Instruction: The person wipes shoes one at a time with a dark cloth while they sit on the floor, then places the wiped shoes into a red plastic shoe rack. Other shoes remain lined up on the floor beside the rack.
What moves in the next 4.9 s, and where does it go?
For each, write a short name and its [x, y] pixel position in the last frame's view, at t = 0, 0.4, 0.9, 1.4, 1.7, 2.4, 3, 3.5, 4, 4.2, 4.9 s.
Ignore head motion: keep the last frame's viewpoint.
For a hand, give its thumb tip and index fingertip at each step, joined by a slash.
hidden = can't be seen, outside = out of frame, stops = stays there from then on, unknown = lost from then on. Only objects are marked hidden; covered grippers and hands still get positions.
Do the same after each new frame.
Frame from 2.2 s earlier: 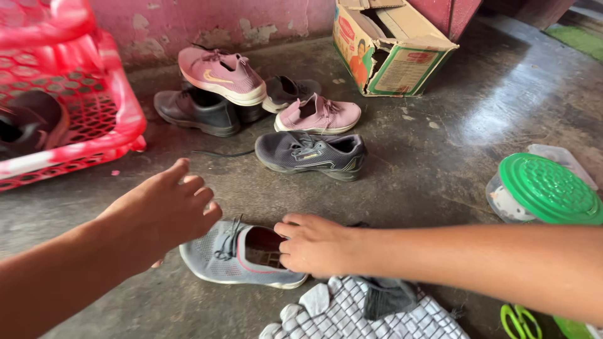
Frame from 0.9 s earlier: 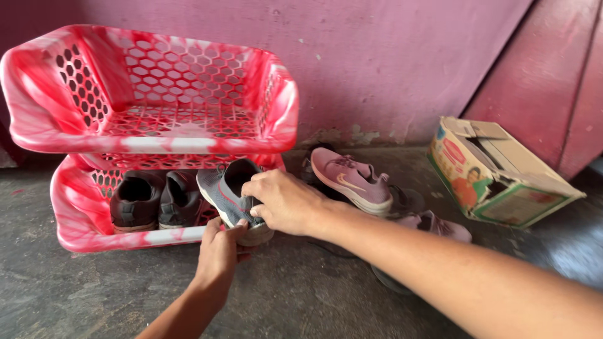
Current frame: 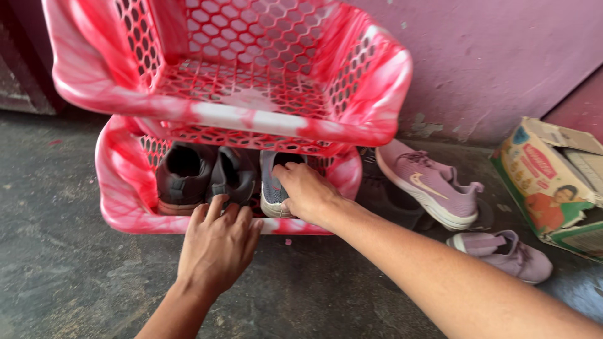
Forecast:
grey knit sneaker with white sole: [281, 184] [281, 183] [297, 181] stops
black sneaker with loose lace: [463, 291] [463, 291] [463, 291] [463, 291] [463, 291] [463, 291] [464, 301] [474, 308] [501, 322] stops
left hand: [259, 222]/[243, 222] [259, 222]/[243, 223] [265, 247]/[259, 190] outside outside [365, 337]/[380, 298] [370, 334]/[381, 288] [376, 338]/[379, 304] [357, 316]/[342, 307] [376, 316]/[382, 292] outside/[437, 325]
right hand: [286, 205]/[279, 178] [282, 200]/[275, 184] [333, 257]/[314, 237] outside/[522, 335] outside/[555, 330] [503, 298]/[478, 286] [471, 309]/[463, 275] outside/[466, 304] [526, 326]/[501, 290] [542, 321]/[521, 287] [465, 252]/[463, 226]

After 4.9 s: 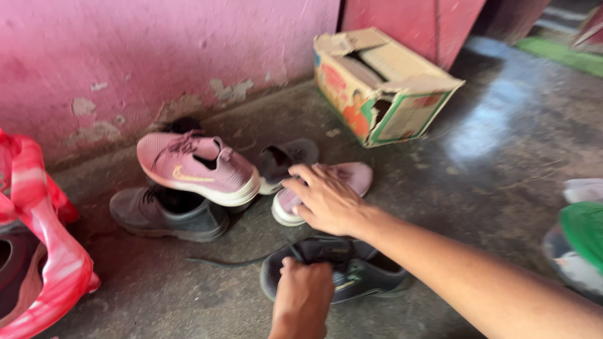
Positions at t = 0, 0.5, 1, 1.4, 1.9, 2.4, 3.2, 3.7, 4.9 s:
grey knit sneaker with white sole: [285, 160] [285, 160] [285, 157] [289, 126] [347, 303] outside outside outside outside
left hand: [310, 317]/[310, 293] [346, 253]/[329, 254] [333, 274]/[333, 268] [314, 316]/[312, 279] outside outside outside outside outside
right hand: [300, 210]/[289, 184] [287, 182]/[271, 156] [287, 170]/[275, 159] [302, 130]/[292, 116] [322, 229]/[294, 172] outside outside outside outside

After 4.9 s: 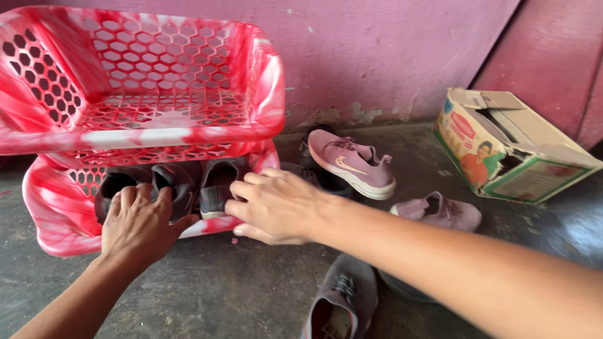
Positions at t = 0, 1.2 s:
left hand: [195, 220]/[163, 196] [175, 222]/[159, 200]
right hand: [242, 233]/[243, 212] [229, 241]/[256, 219]

